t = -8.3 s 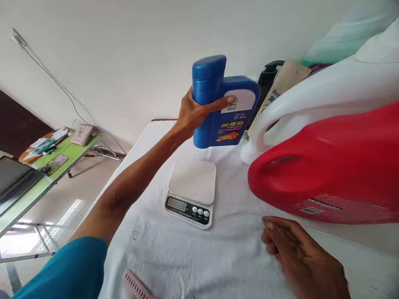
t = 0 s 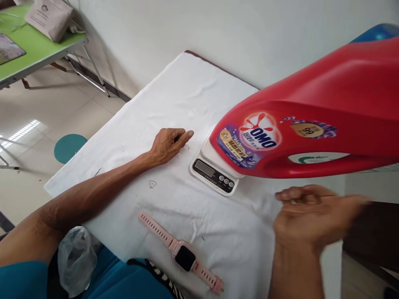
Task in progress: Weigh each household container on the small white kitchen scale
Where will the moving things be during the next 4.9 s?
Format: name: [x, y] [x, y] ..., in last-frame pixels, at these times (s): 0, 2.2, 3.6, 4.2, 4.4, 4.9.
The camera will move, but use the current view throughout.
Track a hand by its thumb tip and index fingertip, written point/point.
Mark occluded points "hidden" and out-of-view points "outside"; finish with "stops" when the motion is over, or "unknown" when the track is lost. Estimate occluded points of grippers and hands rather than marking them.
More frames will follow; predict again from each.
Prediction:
red OMO detergent bottle: [305, 120] [217, 25] [225, 16] outside stops
blue motor oil bottle: [377, 34] [377, 34] [377, 34] [377, 34] outside outside
left hand: [192, 131]/[177, 147] [220, 18]/[198, 26] [213, 68]/[188, 31] [242, 72]/[213, 34] [327, 101]/[303, 70] [347, 95]/[331, 76]

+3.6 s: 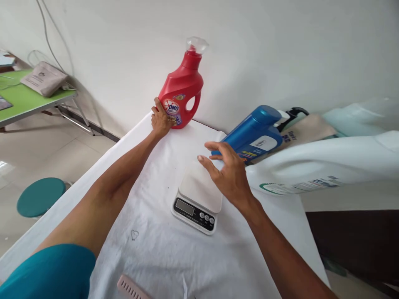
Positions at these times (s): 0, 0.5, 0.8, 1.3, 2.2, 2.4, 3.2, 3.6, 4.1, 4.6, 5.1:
red OMO detergent bottle: [181, 94] [191, 83] stops
blue motor oil bottle: [251, 140] [251, 140] [290, 149] [311, 153] [296, 188] [267, 178] [232, 170] [232, 170] [232, 170] [231, 172] [187, 118]
left hand: [181, 121]/[160, 98] [200, 125]/[176, 102] [257, 147]/[238, 124] [266, 143]/[254, 130] [266, 185]/[249, 162] [255, 183]/[244, 163] [180, 140]/[176, 157] [177, 141]/[171, 159] [180, 143]/[173, 159] [237, 196]/[219, 163] [194, 135]/[181, 116]
right hand: [201, 154]/[205, 145] [244, 188]/[235, 194] [247, 179]/[236, 183] [254, 175]/[237, 182] [258, 173]/[237, 182] [255, 173]/[236, 181] [259, 172]/[236, 180] [255, 171]/[236, 181] [252, 171]/[235, 182] [241, 175]/[233, 185] [240, 175]/[229, 182]

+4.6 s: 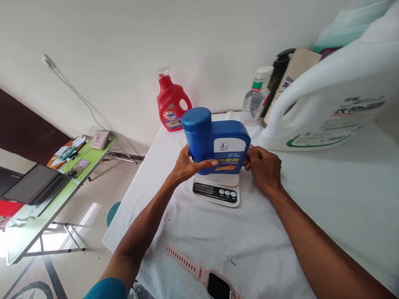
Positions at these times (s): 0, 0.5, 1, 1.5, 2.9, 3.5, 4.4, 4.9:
blue motor oil bottle: [217, 145] [171, 124] [167, 121] [172, 119] [164, 120] stops
white detergent jug: [337, 100] [337, 100] [337, 100] [337, 100] [349, 95] [232, 120] [214, 134] [214, 131]
left hand: [219, 160]/[209, 143] [177, 132]/[169, 125] [170, 126]/[163, 120] [176, 124]/[167, 120] [365, 79]/[312, 95] [221, 112]/[205, 125] [195, 134]/[188, 140] [173, 136]/[183, 142]
right hand: [248, 145]/[244, 157] [247, 146]/[242, 157] [244, 145]/[242, 157] [247, 141]/[243, 156] [271, 179]/[267, 194] [264, 180]/[261, 181] [258, 181]/[259, 185] [264, 158]/[259, 164]

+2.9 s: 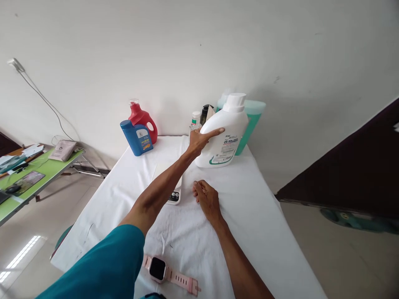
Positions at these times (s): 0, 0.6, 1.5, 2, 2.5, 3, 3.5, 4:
white detergent jug: [223, 135] [170, 141] [163, 150] [163, 148] [162, 150] [162, 150] [164, 151] [152, 125]
left hand: [223, 129]/[211, 133] [158, 137]/[154, 143] [147, 148]/[145, 153] [133, 148]/[141, 154] [137, 166]/[137, 179] [132, 162]/[138, 167] [152, 147]/[146, 152] [147, 119]/[143, 125]
right hand: [193, 180]/[195, 191] [190, 181]/[194, 183] [190, 183]/[193, 187] [191, 167]/[192, 172] [189, 176]/[191, 180] stops

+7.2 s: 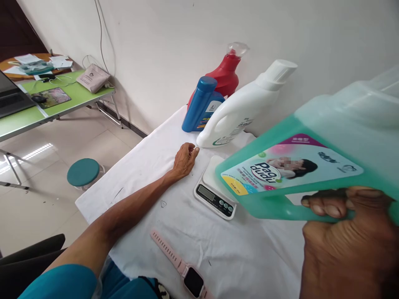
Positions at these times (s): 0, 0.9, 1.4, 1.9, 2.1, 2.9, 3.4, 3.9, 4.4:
translucent green detergent jug: [309, 166] [286, 151] [285, 150] [280, 149] [280, 149] [280, 149] [284, 152] [279, 145] [193, 114]
left hand: [197, 148]/[195, 150] [197, 148]/[194, 150] [197, 149]/[195, 150] [198, 149]/[196, 149] [198, 149]/[195, 149] [198, 151]/[196, 150] [286, 152]/[270, 135] [285, 123]/[254, 126] [184, 90]/[171, 105]
right hand: [325, 180]/[352, 201] [295, 160]/[308, 180] [331, 188]/[319, 180] [284, 203]/[259, 201] [286, 204]/[259, 202] [282, 202]/[257, 202] [314, 199]/[312, 184] [326, 166]/[312, 163] [201, 120]/[211, 125]

